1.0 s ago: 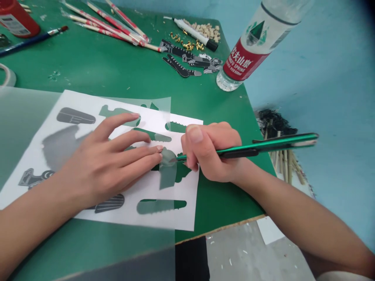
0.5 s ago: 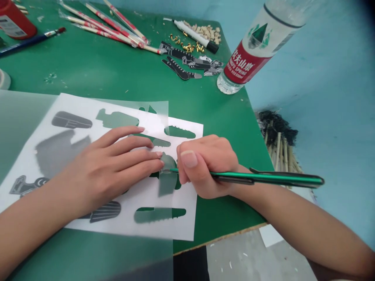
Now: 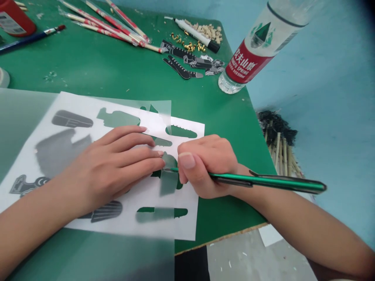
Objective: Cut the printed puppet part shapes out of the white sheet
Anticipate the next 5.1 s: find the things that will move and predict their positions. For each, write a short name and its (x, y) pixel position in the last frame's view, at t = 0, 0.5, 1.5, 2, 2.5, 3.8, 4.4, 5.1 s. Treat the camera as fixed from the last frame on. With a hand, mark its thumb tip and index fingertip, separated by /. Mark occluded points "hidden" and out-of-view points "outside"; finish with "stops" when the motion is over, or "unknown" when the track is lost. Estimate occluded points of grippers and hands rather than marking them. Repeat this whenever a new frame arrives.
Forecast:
green craft knife: (239, 179) (237, 177) (237, 174) (238, 156) (242, 144) (163, 142) (160, 167) (170, 161)
white printed sheet with cutouts: (110, 162) (110, 162) (110, 162) (110, 162) (110, 162) (110, 162) (106, 204) (139, 145)
left hand: (148, 168)/(163, 166) (151, 166)/(160, 167) (149, 163)/(159, 166) (137, 179)/(160, 168) (143, 163)/(157, 155) (175, 176)/(164, 165) (138, 166)/(134, 159) unknown
right hand: (180, 158)/(188, 180) (179, 157)/(184, 177) (177, 157)/(186, 177) (181, 139)/(181, 165) (193, 122)/(204, 160) (141, 115)/(143, 98) (156, 137)/(125, 130) (152, 135)/(147, 114)

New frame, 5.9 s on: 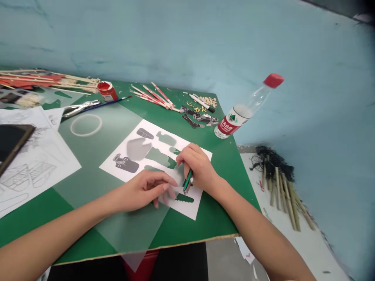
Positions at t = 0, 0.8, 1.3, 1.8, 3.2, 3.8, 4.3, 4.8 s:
green craft knife: (188, 179) (190, 185) (184, 201) (184, 205) (227, 152) (220, 148) (172, 159) (174, 164)
left hand: (175, 186)/(177, 189) (170, 191)/(176, 196) (167, 197)/(169, 194) (175, 194)/(172, 194) (178, 186)/(178, 180) (167, 182)/(164, 171) (168, 201)/(174, 158) (169, 201)/(175, 158)
right hand: (187, 164)/(181, 167) (184, 163)/(176, 169) (168, 180)/(170, 185) (171, 179)/(171, 185) (218, 129)/(211, 139) (211, 136)/(200, 136) (164, 136)/(163, 145) (176, 132)/(178, 157)

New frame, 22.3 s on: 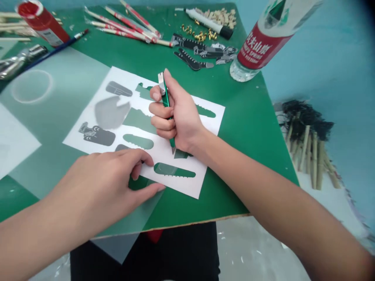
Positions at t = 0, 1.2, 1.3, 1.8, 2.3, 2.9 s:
green craft knife: (168, 111) (201, 73) (239, 83) (225, 105) (204, 96) (186, 114)
translucent plastic sheet: (79, 140) (49, 141) (45, 137) (63, 123) (47, 138) (28, 148)
left hand: (155, 181)/(144, 168) (165, 149)/(162, 146) (167, 145)/(164, 143) (161, 147)/(161, 141) (170, 152)/(167, 138) (170, 157)/(179, 157)

